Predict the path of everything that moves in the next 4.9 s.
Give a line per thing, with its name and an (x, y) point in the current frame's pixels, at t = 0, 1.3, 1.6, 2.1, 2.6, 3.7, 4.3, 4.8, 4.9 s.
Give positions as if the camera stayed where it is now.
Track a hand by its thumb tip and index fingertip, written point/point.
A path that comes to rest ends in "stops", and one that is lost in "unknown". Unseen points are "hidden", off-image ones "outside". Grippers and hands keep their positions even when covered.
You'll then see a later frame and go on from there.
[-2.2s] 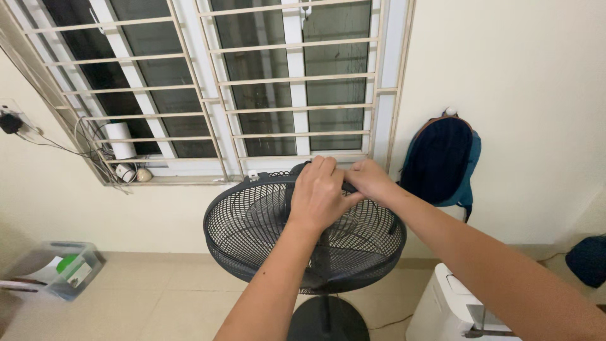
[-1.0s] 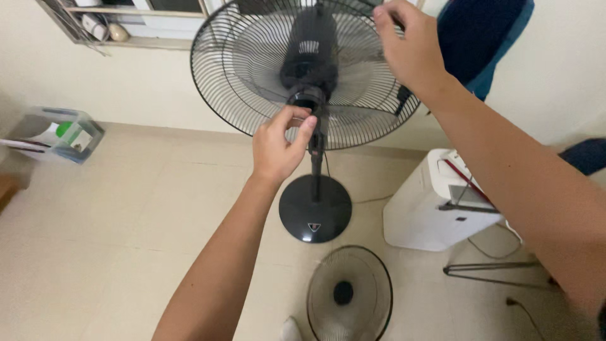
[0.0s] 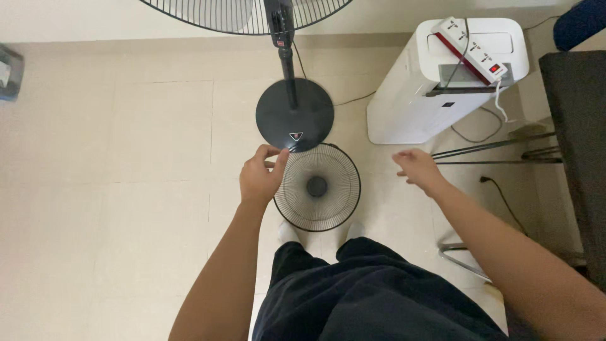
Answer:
left hand: (287, 152)/(278, 154) (265, 224)/(254, 220) (259, 237)/(254, 230) (269, 233)/(264, 224) (295, 237)/(285, 228) (307, 218)/(279, 215) (295, 222)/(276, 218) (292, 226)/(285, 224) (291, 226)/(285, 221)
right hand: (395, 156)/(398, 156) (398, 203)/(411, 198) (392, 226)/(408, 221) (383, 235)/(397, 229) (385, 233)/(397, 222) (377, 194)/(396, 192) (372, 210)/(374, 205) stops

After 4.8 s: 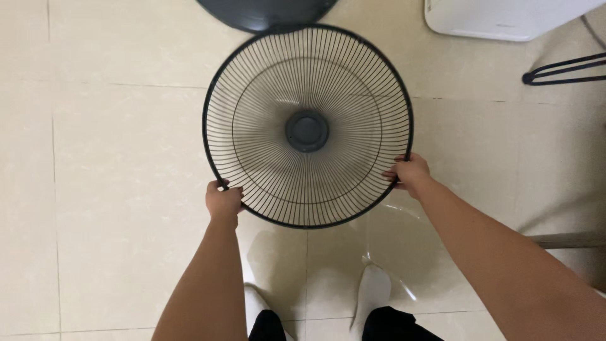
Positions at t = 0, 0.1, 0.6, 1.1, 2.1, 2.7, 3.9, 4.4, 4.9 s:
round black wire front fan grille: (307, 130) (307, 131) (312, 124) (238, 86) hidden hidden hidden hidden hidden
left hand: (239, 190)/(228, 183) (236, 192)/(226, 181) (186, 205)/(178, 186) outside unknown
right hand: (394, 168)/(395, 160) (399, 168)/(399, 159) (450, 180)/(450, 167) (582, 245)/(576, 208) outside unknown

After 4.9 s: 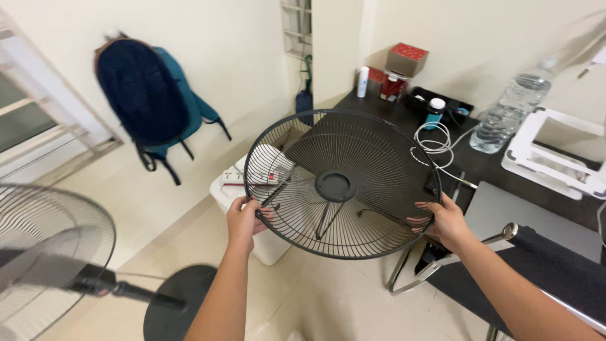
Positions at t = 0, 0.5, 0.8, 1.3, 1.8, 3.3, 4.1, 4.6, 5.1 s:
round black wire front fan grille: (336, 186) (338, 145) (347, 137) (369, 135) (377, 141) (360, 134) stops
left hand: (257, 204)/(256, 199) (273, 156)/(272, 154) (287, 148)/(286, 145) (310, 151)/(309, 146) (321, 157)/(319, 152) (295, 134)/(292, 142) (216, 133)/(224, 142) (186, 146)/(196, 153) (145, 193)/(156, 194)
right hand: (428, 203)/(421, 197) (422, 182)/(418, 178) (427, 178)/(425, 173) (440, 182)/(439, 177) (443, 188)/(444, 182) (455, 177)/(455, 188) (452, 140)/(441, 151) (412, 119)/(403, 130) (366, 104)/(357, 115)

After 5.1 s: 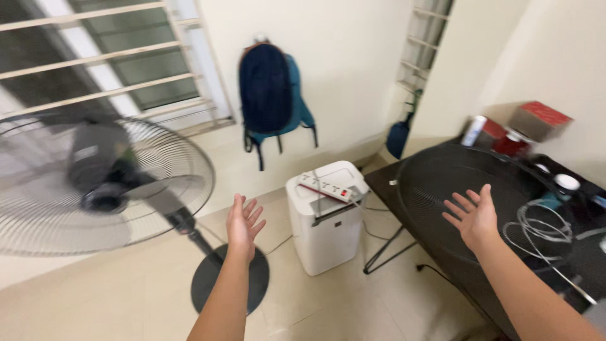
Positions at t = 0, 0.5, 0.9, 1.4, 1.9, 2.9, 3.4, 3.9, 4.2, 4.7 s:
translucent grey fan blade: (106, 192) (106, 192) (106, 192) (106, 192) (114, 201) (124, 199) (114, 198) (98, 196) (94, 197) (83, 197)
left hand: (235, 198)/(242, 198) (139, 256)/(152, 250) (80, 277)/(97, 270) (43, 269)/(67, 263) (41, 240)/(49, 237) (80, 194)/(87, 198) (85, 193)/(89, 197) (94, 187)/(96, 189) (104, 184)/(104, 186) (109, 224)/(111, 234)
right hand: (488, 187)/(468, 191) (390, 175)/(376, 182) (316, 179)/(311, 183) (236, 185)/(242, 186) (198, 182)/(209, 174) (204, 202)/(208, 194) (184, 173)/(195, 160) (171, 170)/(192, 140) (158, 167)/(160, 130) (163, 149)/(166, 137)

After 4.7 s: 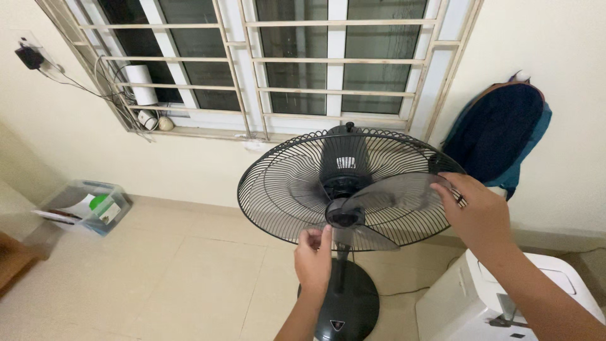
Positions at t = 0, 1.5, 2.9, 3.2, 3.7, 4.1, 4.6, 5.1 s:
left hand: (329, 227)/(323, 235) (351, 217)/(338, 227) (346, 212)/(349, 226) (333, 213)/(349, 216) (336, 211)/(348, 212) (332, 217)/(333, 216) (341, 216)/(337, 218) (341, 215)/(337, 218)

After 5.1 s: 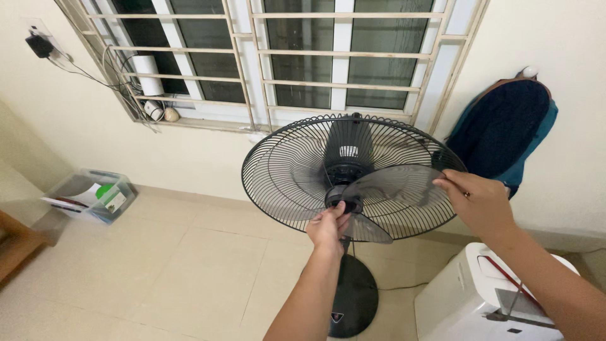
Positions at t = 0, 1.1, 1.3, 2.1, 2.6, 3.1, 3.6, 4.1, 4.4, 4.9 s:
left hand: (342, 203)/(338, 206) (331, 201)/(348, 210) (330, 201)/(345, 211) (331, 200)/(350, 212) (343, 201)/(354, 214) (345, 202)/(348, 217) (346, 202)/(348, 216) (344, 202)/(355, 214) (346, 203)/(348, 216) (352, 212)/(348, 216)
right hand: (438, 182)/(445, 172) (434, 184)/(440, 181) (433, 185)/(438, 181) (433, 181)/(437, 173) (416, 175)/(418, 167) (416, 178)/(418, 172) (416, 177)/(418, 172) (415, 178)/(418, 172) (412, 179)/(416, 173) (408, 170)/(412, 164)

